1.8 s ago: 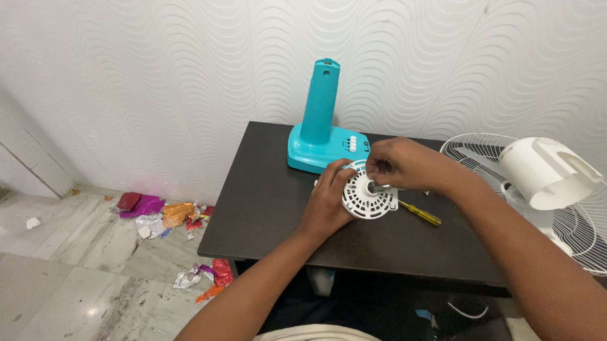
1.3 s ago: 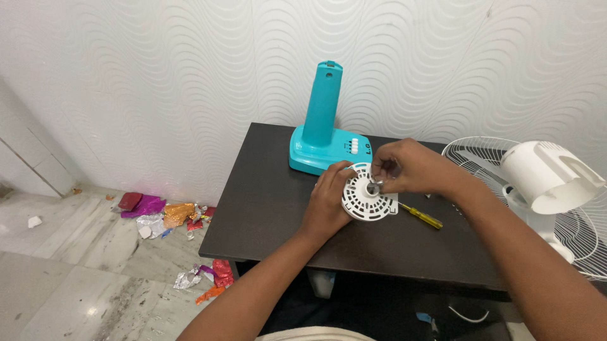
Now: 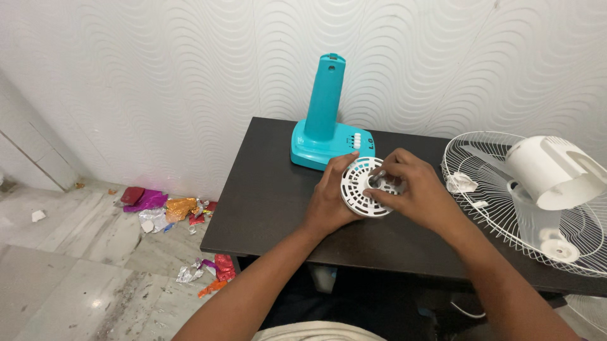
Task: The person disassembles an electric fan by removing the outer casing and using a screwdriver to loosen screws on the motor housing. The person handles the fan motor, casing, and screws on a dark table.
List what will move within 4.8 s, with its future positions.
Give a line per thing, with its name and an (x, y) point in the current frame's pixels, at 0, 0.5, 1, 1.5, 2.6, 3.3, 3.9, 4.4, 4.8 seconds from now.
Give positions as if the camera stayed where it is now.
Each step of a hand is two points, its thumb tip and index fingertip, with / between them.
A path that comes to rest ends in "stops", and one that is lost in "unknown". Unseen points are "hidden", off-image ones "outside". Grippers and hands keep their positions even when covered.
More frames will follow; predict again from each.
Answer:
left hand: (379, 210)/(355, 151) (380, 213)/(370, 165) (378, 215)/(370, 174) (379, 214)/(369, 174) (381, 216)/(362, 160) (381, 212)/(370, 175) (381, 213)/(373, 178) (381, 209)/(369, 173) (380, 210)/(368, 176)
right hand: (368, 195)/(378, 175) (373, 202)/(375, 182) (373, 203)/(375, 181) (370, 203)/(377, 182) (374, 205)/(380, 183) (373, 203)/(379, 182) (372, 202)/(380, 181) (377, 206)/(374, 175) (412, 183)/(404, 170)

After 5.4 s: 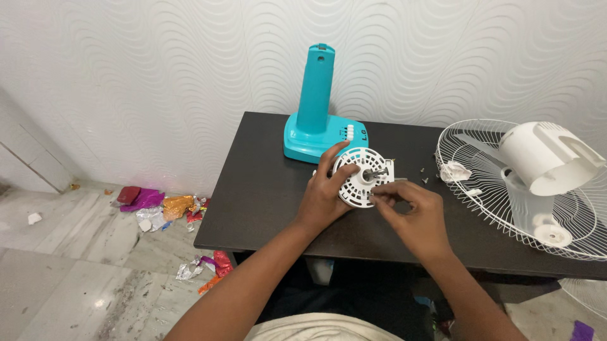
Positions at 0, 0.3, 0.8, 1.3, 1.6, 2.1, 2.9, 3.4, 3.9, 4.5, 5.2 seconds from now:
fan motor with white vented cover: (363, 178) (361, 179) (362, 177) (361, 177) (357, 171) (355, 169) (353, 170) (353, 171) (351, 171) (355, 173) (357, 175)
yellow-handled screwdriver: (419, 205) (419, 205) (419, 205) (419, 205) (419, 205) (416, 203) (398, 214) (383, 209) (373, 203) stops
left hand: (368, 198)/(357, 169) (366, 198)/(357, 169) (366, 195)/(356, 169) (364, 196)/(356, 169) (366, 192)/(348, 162) (367, 190)/(346, 161) (367, 192)/(345, 161) (363, 191)/(344, 161) (364, 192)/(344, 162) (363, 192)/(347, 162) (361, 193)/(351, 166)
right hand: (374, 201)/(373, 191) (368, 200)/(370, 192) (366, 202)/(364, 194) (364, 199)/(366, 190) (389, 191)/(386, 178) (420, 203)/(419, 192) (411, 191)/(411, 176) (398, 195)/(398, 178) (388, 187)/(385, 173) (384, 193)/(392, 179) (392, 199)/(410, 190)

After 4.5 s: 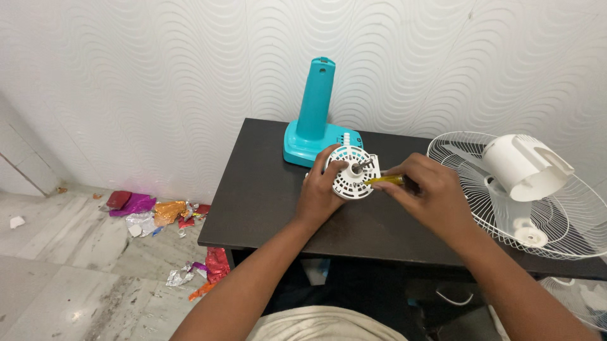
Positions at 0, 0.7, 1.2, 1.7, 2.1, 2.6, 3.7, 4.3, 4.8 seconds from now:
yellow-handled screwdriver: (381, 181) (380, 187) (381, 188) (377, 189) (378, 186) (377, 187) (374, 186) (368, 181) (367, 179)
right hand: (380, 189)/(387, 177) (387, 196)/(403, 189) (388, 197)/(400, 189) (377, 196)/(399, 194) (380, 198)/(394, 187) (378, 199)/(387, 182) (378, 194)/(391, 184) (378, 190)/(380, 181) (379, 184)/(379, 175)

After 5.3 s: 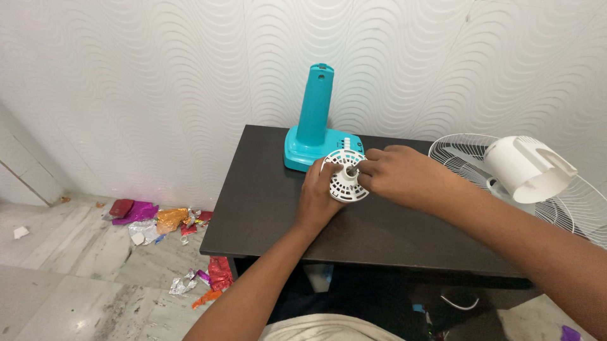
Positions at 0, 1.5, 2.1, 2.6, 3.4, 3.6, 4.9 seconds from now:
yellow-handled screwdriver: hidden hidden hidden (369, 187) (410, 217) stops
small metal screw: hidden hidden hidden hidden (418, 190) (415, 187) (396, 173)
left hand: (357, 195)/(340, 166) (359, 194)/(342, 149) (361, 196)/(342, 149) (360, 195)/(343, 149) (361, 195)/(331, 146) (361, 193)/(331, 145) (355, 202)/(339, 149)
right hand: (379, 186)/(371, 182) (361, 191)/(368, 181) (383, 187)/(377, 183) (381, 191)/(387, 187) (423, 197)/(423, 190) (432, 195)/(424, 189) (399, 177)/(399, 170)

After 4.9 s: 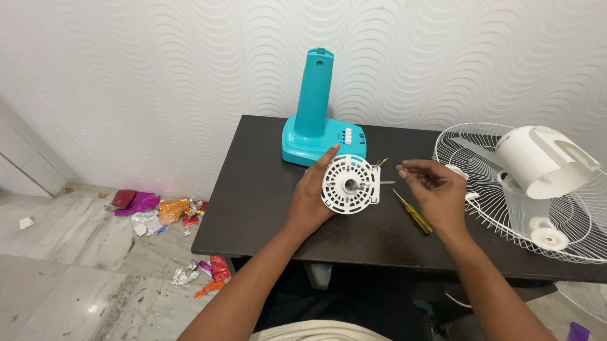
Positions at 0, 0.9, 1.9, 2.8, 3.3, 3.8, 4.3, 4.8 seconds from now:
small metal screw: (399, 168) (366, 164) (365, 168) (366, 152) (365, 153) (369, 158) (376, 155) (361, 171)
left hand: (355, 200)/(336, 143) (355, 208)/(337, 152) (352, 222)/(359, 163) (363, 213)/(317, 140) (362, 223)/(332, 147) (355, 209)/(343, 154) stops
right hand: (402, 173)/(402, 165) (367, 167)/(369, 162) (371, 171)/(372, 168) (365, 151)/(371, 150) (366, 153)/(371, 151) (370, 158)/(376, 156) (375, 156)/(384, 154) (367, 175)/(362, 165)

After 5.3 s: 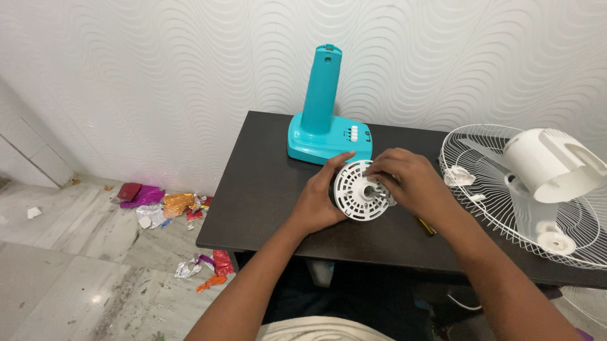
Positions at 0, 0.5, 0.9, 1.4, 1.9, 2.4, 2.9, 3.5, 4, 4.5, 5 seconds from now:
fan motor with white vented cover: (362, 190) (362, 190) (363, 188) (362, 187) (359, 185) (357, 181) (358, 183) (357, 182) (357, 182) (357, 181) (355, 175)
left hand: (365, 210)/(352, 151) (365, 210)/(351, 153) (364, 208)/(351, 153) (363, 208)/(350, 149) (362, 207)/(348, 150) (359, 202)/(342, 147) (360, 204)/(344, 152) (360, 203)/(342, 154) (358, 201)/(340, 153) (360, 202)/(341, 152) (357, 197)/(336, 152)
right hand: (372, 180)/(369, 172) (369, 183)/(366, 174) (368, 182)/(364, 174) (375, 176)/(359, 167) (377, 175)/(359, 166) (370, 170)/(362, 160) (365, 170)/(362, 162) (364, 168)/(360, 164) (363, 170)/(361, 164) (360, 167)/(355, 159) (416, 229)/(434, 221)

